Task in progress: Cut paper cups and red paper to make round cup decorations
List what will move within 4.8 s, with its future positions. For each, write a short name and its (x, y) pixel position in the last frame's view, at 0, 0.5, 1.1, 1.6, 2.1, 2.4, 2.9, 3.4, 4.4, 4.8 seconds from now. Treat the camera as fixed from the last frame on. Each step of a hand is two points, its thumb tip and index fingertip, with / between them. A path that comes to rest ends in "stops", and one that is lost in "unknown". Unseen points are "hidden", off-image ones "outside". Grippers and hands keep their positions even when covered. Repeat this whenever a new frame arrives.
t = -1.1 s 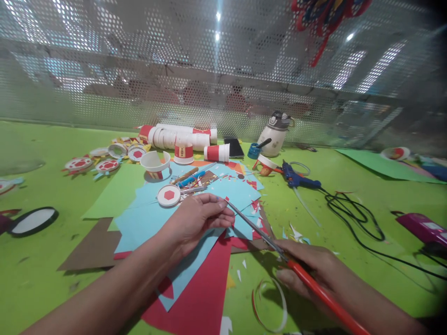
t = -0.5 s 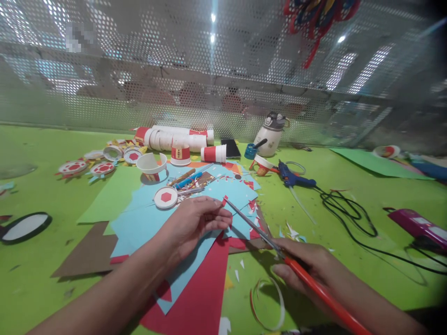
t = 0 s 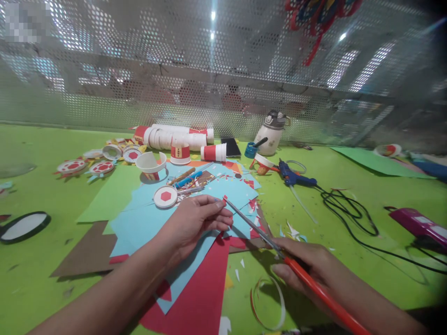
small red paper piece: (224, 199) (224, 201) (223, 201) (220, 204) (209, 191) (221, 198) (223, 201) stops
left hand: (224, 205)/(226, 208) (223, 206)/(223, 209) (223, 208)/(224, 211) (222, 209)/(222, 211) (214, 194)/(215, 197) (224, 200)/(220, 205) (224, 202)/(222, 209) stops
right hand: (272, 265)/(263, 260) (270, 268)/(262, 261) (271, 267)/(260, 260) (269, 261)/(261, 260) (275, 260)/(269, 257) (274, 271)/(268, 269) (272, 270)/(262, 264) (273, 270)/(262, 262) (274, 269)/(270, 274) (276, 271)/(256, 255)

